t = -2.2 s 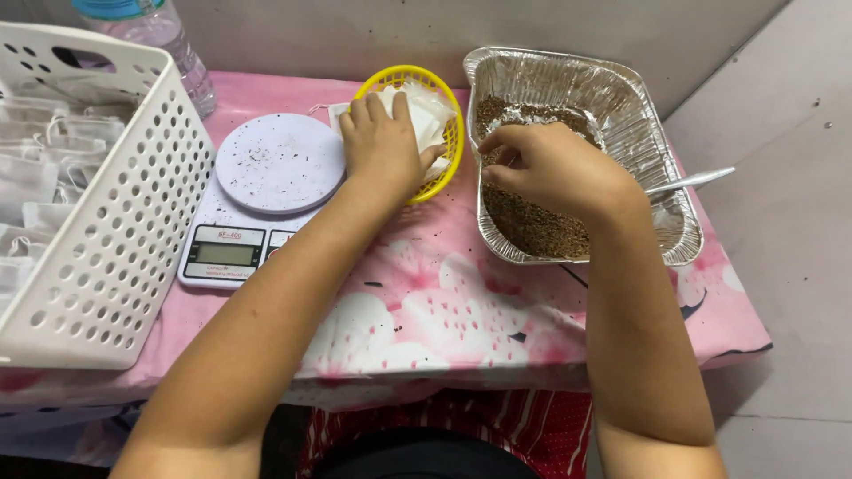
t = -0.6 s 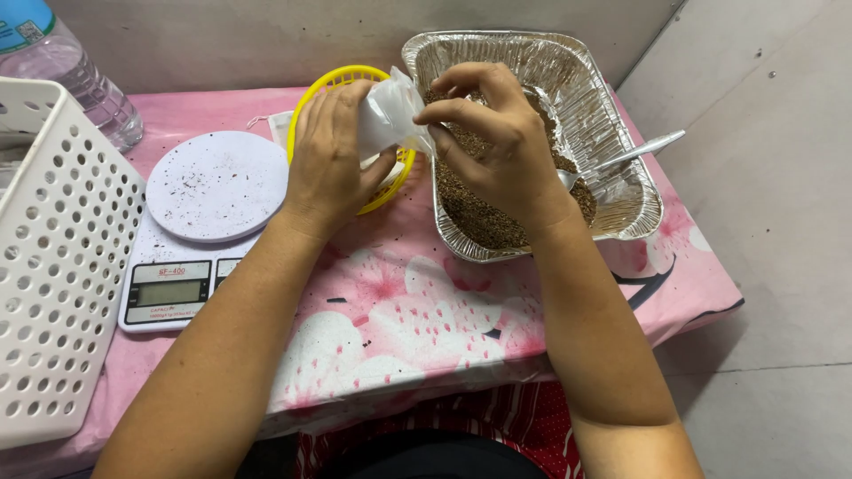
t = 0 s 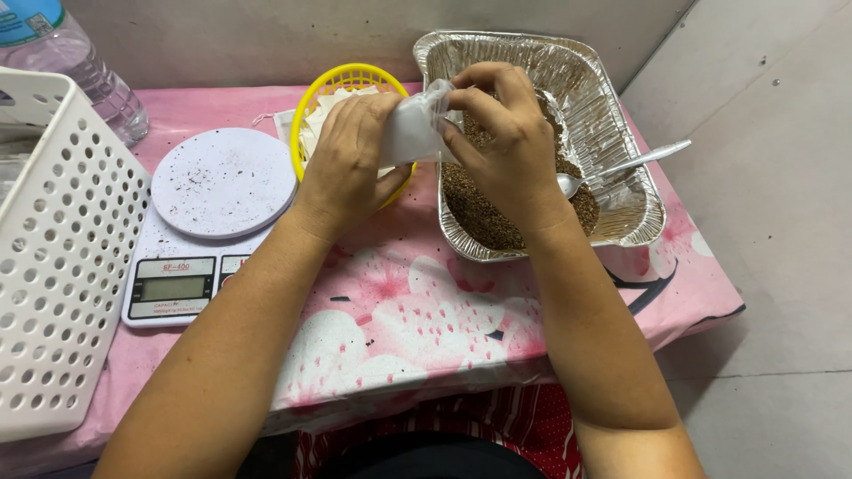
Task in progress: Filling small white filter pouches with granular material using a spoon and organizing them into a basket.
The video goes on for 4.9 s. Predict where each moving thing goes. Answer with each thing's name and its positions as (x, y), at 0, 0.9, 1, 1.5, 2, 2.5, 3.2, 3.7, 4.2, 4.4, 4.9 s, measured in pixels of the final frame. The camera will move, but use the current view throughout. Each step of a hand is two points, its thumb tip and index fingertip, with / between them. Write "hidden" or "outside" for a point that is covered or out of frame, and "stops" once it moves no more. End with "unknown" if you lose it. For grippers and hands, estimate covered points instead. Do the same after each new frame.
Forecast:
clear plastic pack of white filter pouches: (411, 128) (411, 128) (410, 129) (410, 128) (404, 123) (407, 127) (389, 120) (363, 146) stops
white drawstring filter pouch: hidden hidden hidden hidden hidden hidden (478, 84) (491, 83) (491, 85) (498, 97) (484, 103)
left hand: (408, 157)/(402, 99) (406, 155)/(401, 98) (405, 154)/(400, 98) (403, 154)/(398, 99) (402, 154)/(388, 92) (403, 157)/(394, 97) (387, 160)/(366, 100) (436, 84)/(463, 73) (487, 96)/(482, 84) (478, 100)/(479, 97) (477, 120)/(477, 114)
right hand: (439, 116)/(446, 103) (427, 126)/(440, 116) (428, 123)/(438, 115) (427, 136)/(440, 127) (444, 121)/(442, 111) (427, 126)/(452, 125) (510, 71)/(501, 73) (516, 68)/(506, 66) (506, 92)/(506, 84) (504, 103)/(499, 99) (483, 114)/(488, 113)

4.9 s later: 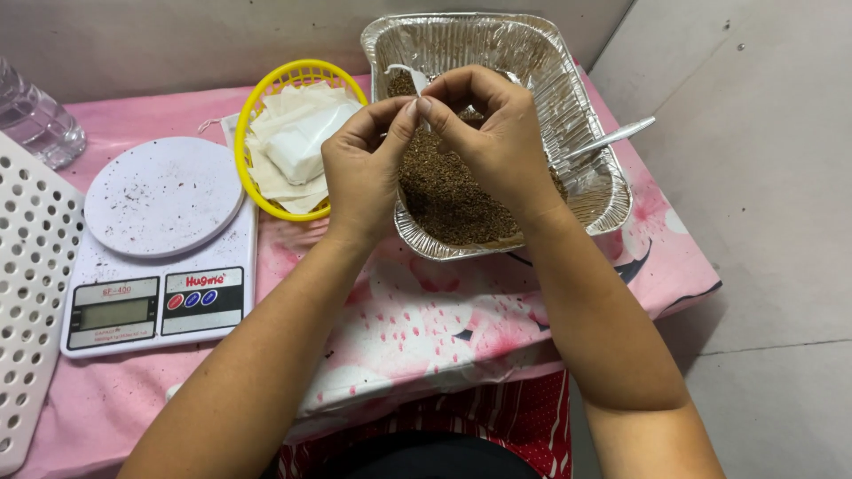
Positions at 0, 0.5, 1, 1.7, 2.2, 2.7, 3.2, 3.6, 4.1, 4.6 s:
white drawstring filter pouch: (421, 90) (416, 88) (415, 90) (399, 106) (406, 107) (414, 107) (419, 112) (421, 125) (438, 149) (422, 150)
metal spoon: (584, 149) (584, 149) (584, 149) (584, 149) (584, 149) (584, 149) (584, 149) (584, 149) (584, 149) (560, 141)
left hand: (416, 109)/(418, 102) (409, 107)/(412, 102) (410, 109)/(414, 107) (413, 121)/(407, 123) (412, 117)/(406, 113) (416, 107)/(413, 94) (419, 114)/(409, 113) (426, 116)/(413, 117) (436, 145)/(427, 147) (422, 155)/(411, 146)
right hand: (418, 103)/(424, 101) (419, 110)/(420, 103) (418, 113)/(421, 107) (424, 106)/(423, 111) (421, 116)/(433, 114) (434, 116)/(431, 109) (433, 122)/(428, 119) (435, 121)/(440, 113) (664, 55)/(675, 31) (576, 100)/(592, 98)

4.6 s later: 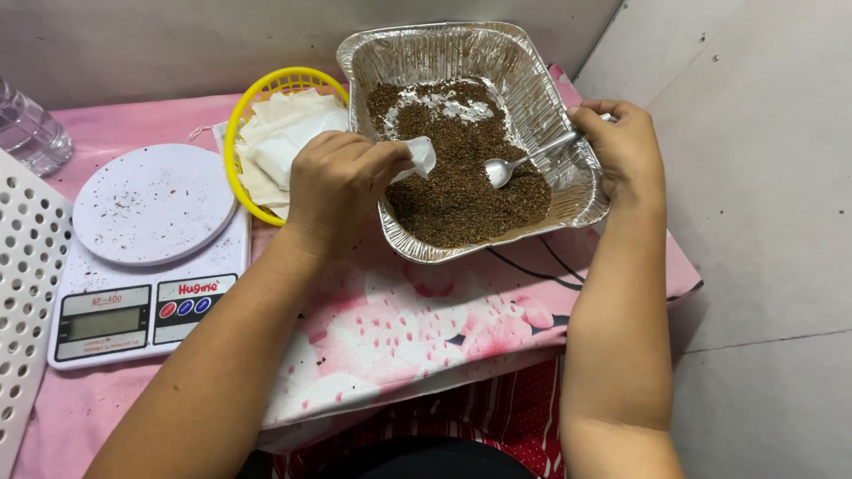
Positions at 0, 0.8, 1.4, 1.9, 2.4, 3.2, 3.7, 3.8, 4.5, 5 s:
metal spoon: (547, 149) (533, 132) (543, 129) (549, 113) (521, 117) (506, 95) (507, 86) (516, 82) (523, 120) (528, 122)
left hand: (415, 163)/(404, 154) (402, 161)/(390, 162) (396, 158)/(389, 154) (404, 162)/(398, 160) stops
right hand: (562, 110)/(577, 108) (561, 84)/(542, 99) (595, 75)/(570, 99) (613, 64)/(584, 88) (588, 62)/(560, 88) (565, 25)/(540, 60) (569, 11)/(542, 48) (593, 3)/(561, 45) (562, 63)/(543, 90) (577, 59)/(555, 86)

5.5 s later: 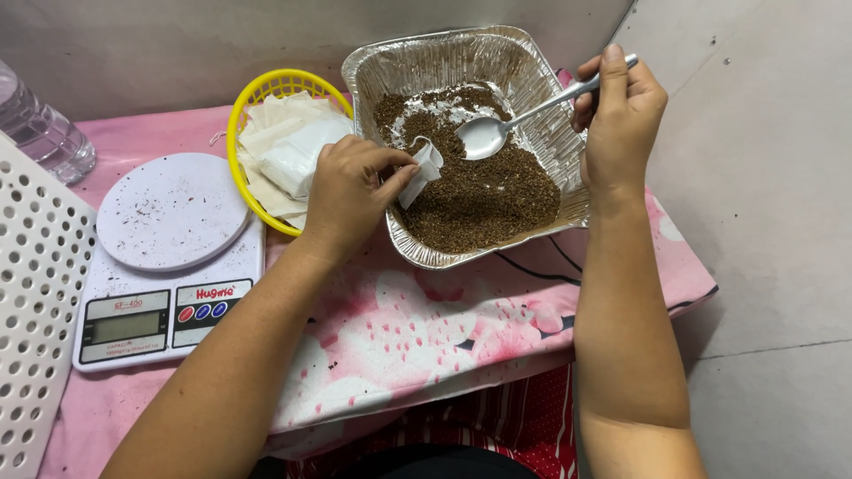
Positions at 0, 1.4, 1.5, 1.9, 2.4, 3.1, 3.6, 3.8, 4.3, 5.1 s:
white drawstring filter pouch: (419, 173) (424, 152) (410, 142) (408, 143) (414, 153) (428, 134) (436, 133) (443, 128) (422, 126) (431, 140)
metal spoon: (539, 108) (572, 134) (569, 137) (565, 146) stops
left hand: (418, 168)/(411, 166) (409, 153)/(412, 146) (396, 135)/(402, 127) (396, 131)/(401, 129) (404, 148)/(400, 147) (426, 160)/(417, 142) (430, 159)/(425, 146) (432, 144)/(434, 140) (419, 150)/(421, 152) (419, 165)/(414, 163)
right hand: (615, 48)/(584, 75) (613, 67)/(593, 97) (614, 85)/(596, 100) (608, 104)/(650, 77) (421, 151)/(433, 151) (434, 158)/(438, 129) (424, 165)/(428, 116) (430, 163)/(436, 112) (431, 142)/(443, 110) outside

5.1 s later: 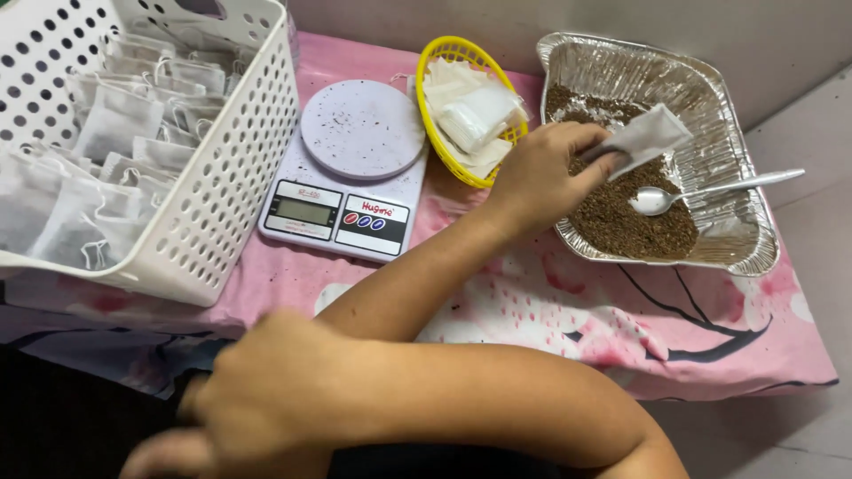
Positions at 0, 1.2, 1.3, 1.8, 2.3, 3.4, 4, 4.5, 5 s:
clear plastic pack of white filter pouches: (479, 117) (479, 117) (479, 117) (479, 117) (479, 117) (493, 102) (506, 78) (538, 72) (533, 69)
white drawstring filter pouch: (643, 140) (14, 127) outside (1, 190) (52, 205) hidden hidden hidden hidden
left hand: (623, 159)/(610, 156) (2, 176)/outside outside outside outside (499, 142)/(454, 93) (489, 117)/(473, 67) (507, 113)/(512, 52) (507, 107)/(507, 49)
right hand: (132, 471)/(226, 427) (89, 127)/(90, 111) (72, 149)/(57, 131) (54, 187)/(77, 199) (41, 127)/(38, 119) (527, 124)/(538, 121) (581, 107)/(579, 99) (612, 72)/(602, 70) (597, 78)/(590, 78)

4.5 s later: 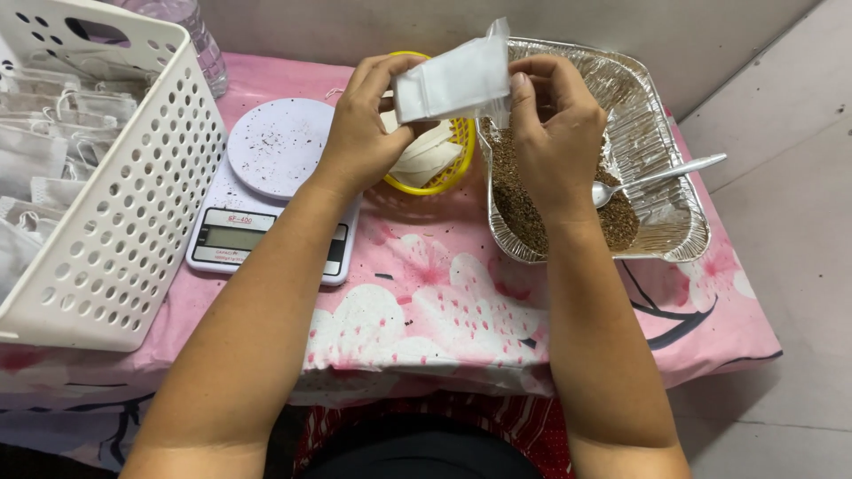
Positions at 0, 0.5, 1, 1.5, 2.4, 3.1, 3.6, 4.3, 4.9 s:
clear plastic pack of white filter pouches: (450, 81) (445, 78) (442, 97) (441, 123) (439, 125) (438, 122) (434, 106) (441, 103) (451, 119)
white drawstring filter pouch: hidden hidden hidden hidden (500, 87) (507, 86) (569, 74) (503, 89) (507, 99)
left hand: (431, 123)/(425, 63) (430, 117)/(419, 61) (403, 129)/(424, 67) (454, 154)/(455, 80) (451, 163)/(442, 88) (441, 153)/(434, 88) (447, 135)/(430, 68) (456, 136)/(433, 65) (456, 147)/(457, 80)
right hand: (518, 76)/(509, 74) (506, 82)/(501, 83) (489, 97)/(487, 100) (470, 121)/(479, 117) (528, 73)/(542, 90) (547, 84)/(544, 62) (585, 81)/(559, 59) (484, 92)/(507, 111) (485, 115)/(506, 116)

